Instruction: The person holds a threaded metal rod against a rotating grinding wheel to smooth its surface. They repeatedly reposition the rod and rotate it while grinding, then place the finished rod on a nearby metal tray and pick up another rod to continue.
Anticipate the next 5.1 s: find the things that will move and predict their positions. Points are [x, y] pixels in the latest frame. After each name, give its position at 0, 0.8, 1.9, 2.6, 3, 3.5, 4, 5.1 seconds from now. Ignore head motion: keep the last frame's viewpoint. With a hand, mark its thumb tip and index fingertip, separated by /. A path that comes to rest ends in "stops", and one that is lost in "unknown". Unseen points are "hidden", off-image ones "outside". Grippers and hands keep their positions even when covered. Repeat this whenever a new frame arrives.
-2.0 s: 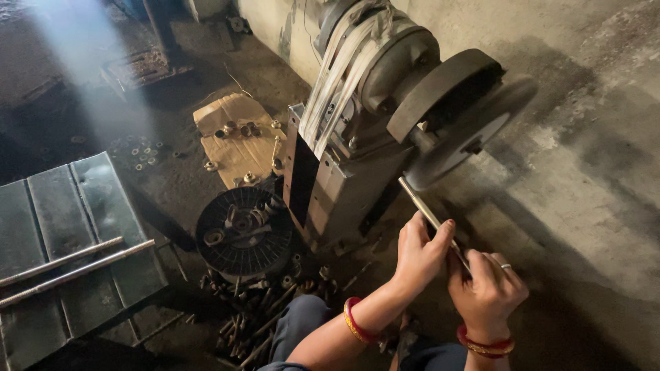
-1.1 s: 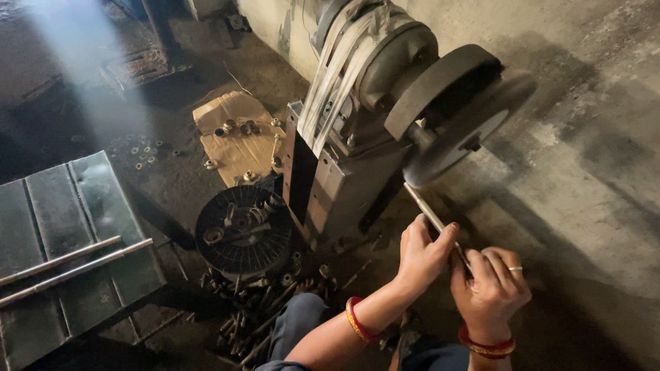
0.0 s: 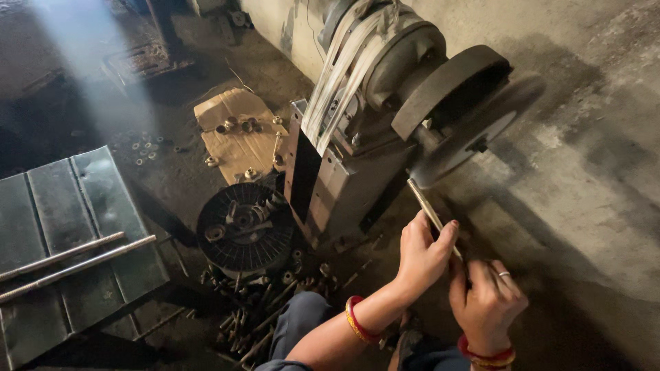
shiny threaded metal rod: [437, 224] [425, 226] [387, 224] [373, 204] stops
left hand: [455, 222]/[445, 227] [438, 219]/[428, 228] [399, 220]/[385, 229] [378, 206]/[366, 218] stops
right hand: [458, 261]/[468, 270] [447, 259]/[430, 268] [388, 265]/[376, 281] [330, 266]/[327, 253] [326, 274]/[321, 259] [326, 272]/[320, 257] [330, 269]/[322, 258] [339, 257]/[332, 249]

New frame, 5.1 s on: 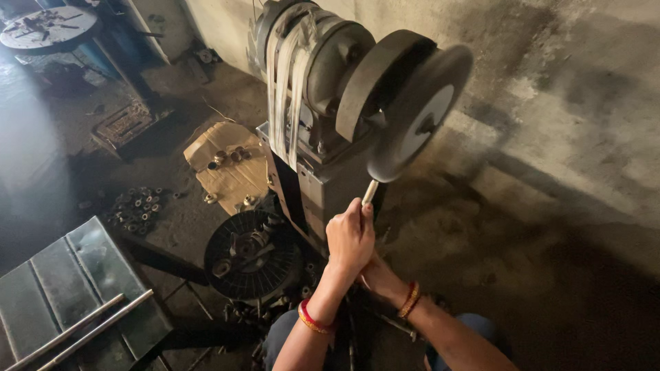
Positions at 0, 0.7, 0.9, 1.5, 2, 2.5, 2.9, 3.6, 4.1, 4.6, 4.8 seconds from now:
shiny threaded metal rod: [367, 200] [379, 230] [397, 217] [409, 199] [409, 196] [412, 195] [413, 195] [413, 194] [411, 193] [419, 198] [418, 199]
left hand: [368, 203]/[362, 216] [358, 228]/[389, 229] [391, 218]/[410, 208] [406, 203]/[426, 194] [402, 198]/[422, 195] [409, 194]/[428, 194] [411, 195]/[427, 197] [410, 194]/[425, 203] [412, 195]/[427, 199] [415, 195]/[430, 201] [415, 195]/[432, 201]
right hand: [351, 259]/[342, 254] [406, 246]/[407, 234] [429, 235]/[436, 231] [437, 218]/[442, 215] [426, 216]/[442, 214] [429, 211]/[444, 212] [430, 213]/[445, 213] [432, 211]/[442, 210] [430, 212]/[441, 209] [432, 216]/[445, 214] [431, 216]/[446, 213]

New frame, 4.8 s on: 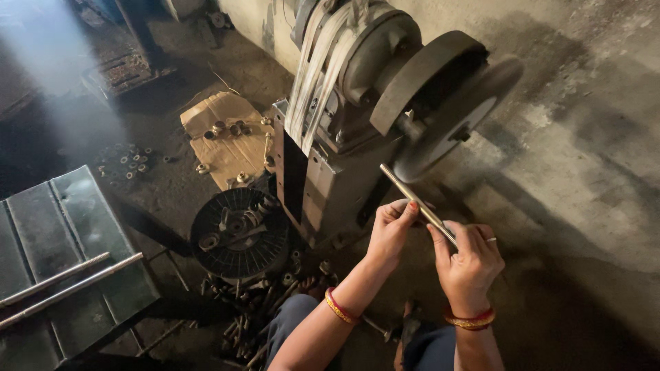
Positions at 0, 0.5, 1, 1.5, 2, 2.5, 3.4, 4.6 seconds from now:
shiny threaded metal rod: [420, 205] [421, 203] [419, 201] [420, 204] [419, 205] [422, 204] [420, 203] [414, 246]
left hand: [416, 201]/[431, 210] [418, 201]/[431, 209] [418, 201]/[429, 208] [418, 201]/[428, 211] [414, 200]/[427, 212] [419, 202]/[429, 210] [421, 200]/[430, 208] [396, 251]/[406, 231]
right hand: [431, 224]/[446, 224] [435, 223]/[449, 222] [436, 222]/[446, 222] [442, 222]/[437, 233] [427, 229]/[442, 225] [433, 224]/[445, 225] [441, 221]/[433, 238] [438, 267]/[457, 247]

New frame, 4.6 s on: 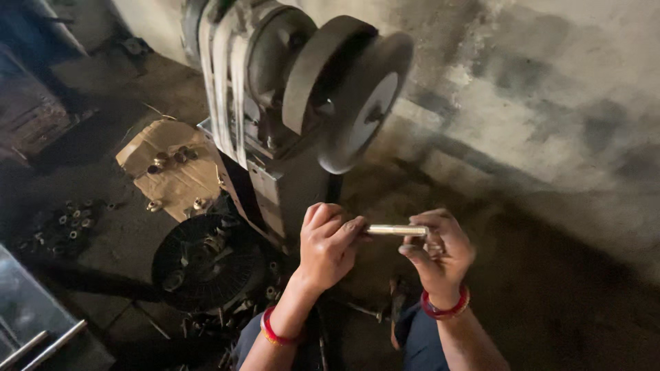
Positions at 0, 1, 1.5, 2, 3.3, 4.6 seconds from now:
shiny threaded metal rod: [375, 230] [348, 182] [357, 184] [340, 178] [330, 171] [333, 171]
left hand: [361, 239]/[364, 217] [287, 168]/[288, 162] [302, 152]/[303, 149] [285, 147]/[288, 144] [274, 143]/[276, 139] [282, 144]/[284, 142]
right hand: [401, 244]/[415, 220] [396, 196]/[398, 187] [392, 209]/[407, 202] [373, 202]/[383, 193] [365, 192]/[373, 185] [366, 191]/[375, 182]

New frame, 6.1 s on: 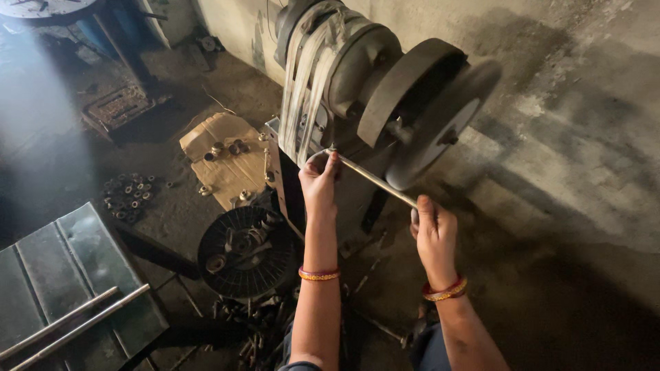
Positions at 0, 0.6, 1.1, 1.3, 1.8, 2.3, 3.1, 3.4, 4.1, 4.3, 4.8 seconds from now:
shiny threaded metal rod: [378, 182] [388, 188] [389, 189] [401, 198] [406, 215] [329, 278] [73, 298] [83, 306] [52, 317] [58, 323] [59, 330]
polished metal rod: [58, 323] [58, 323] [58, 323] [58, 323] [58, 323] [58, 323] [58, 323] [76, 320] [54, 335] [57, 338] [59, 340]
longer polished metal rod: [78, 330] [78, 330] [78, 330] [78, 330] [78, 330] [78, 330] [78, 330] [86, 331] [64, 347] stops
left hand: [335, 152]/[337, 157] [345, 153]/[344, 160] [345, 149]/[345, 157] [363, 158]/[361, 162] [353, 193]/[351, 180] [285, 275]/[275, 258] [65, 289]/[60, 282] [60, 301]/[62, 290] outside/[50, 275] outside/[53, 290] outside/[17, 319]
right hand: [426, 197]/[416, 224] [442, 199]/[436, 233] [432, 200]/[431, 234] [447, 218]/[445, 248] [456, 241]/[457, 242] [390, 258]/[395, 243] [145, 242]/[145, 235] [155, 242]/[152, 240] [139, 252]/[132, 242] [149, 252]/[141, 250] [161, 246]/[151, 236]

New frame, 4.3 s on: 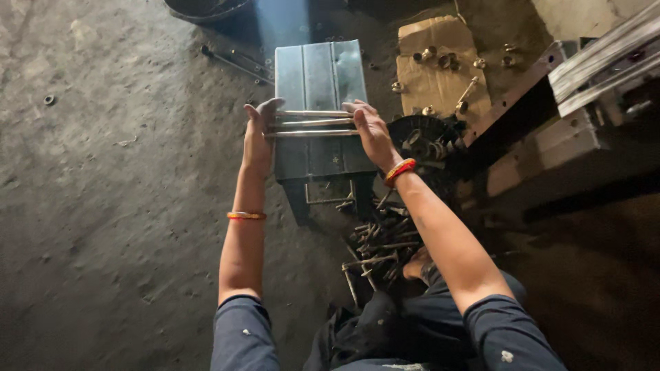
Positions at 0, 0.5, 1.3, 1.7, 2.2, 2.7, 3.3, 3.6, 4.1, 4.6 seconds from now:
dull gray threaded rod: hidden hidden hidden hidden hidden [506, 344] [536, 300] [589, 244] [627, 222] [654, 233]
left hand: [245, 103]/[281, 94] [229, 122]/[258, 99] [359, 257]/[353, 255] [379, 252]/[379, 241] [382, 246]/[381, 246] [421, 317]/[441, 304] [463, 257]/[474, 240] [506, 189]/[515, 173] [574, 144]/[589, 136] [598, 151]/[608, 146]
right hand: [355, 106]/[343, 102] [367, 107]/[357, 95] [476, 272]/[483, 231] outside/[608, 352] [562, 339]/[581, 314] outside/[569, 369] [609, 359]/[613, 359] [646, 298]/outside outside outside

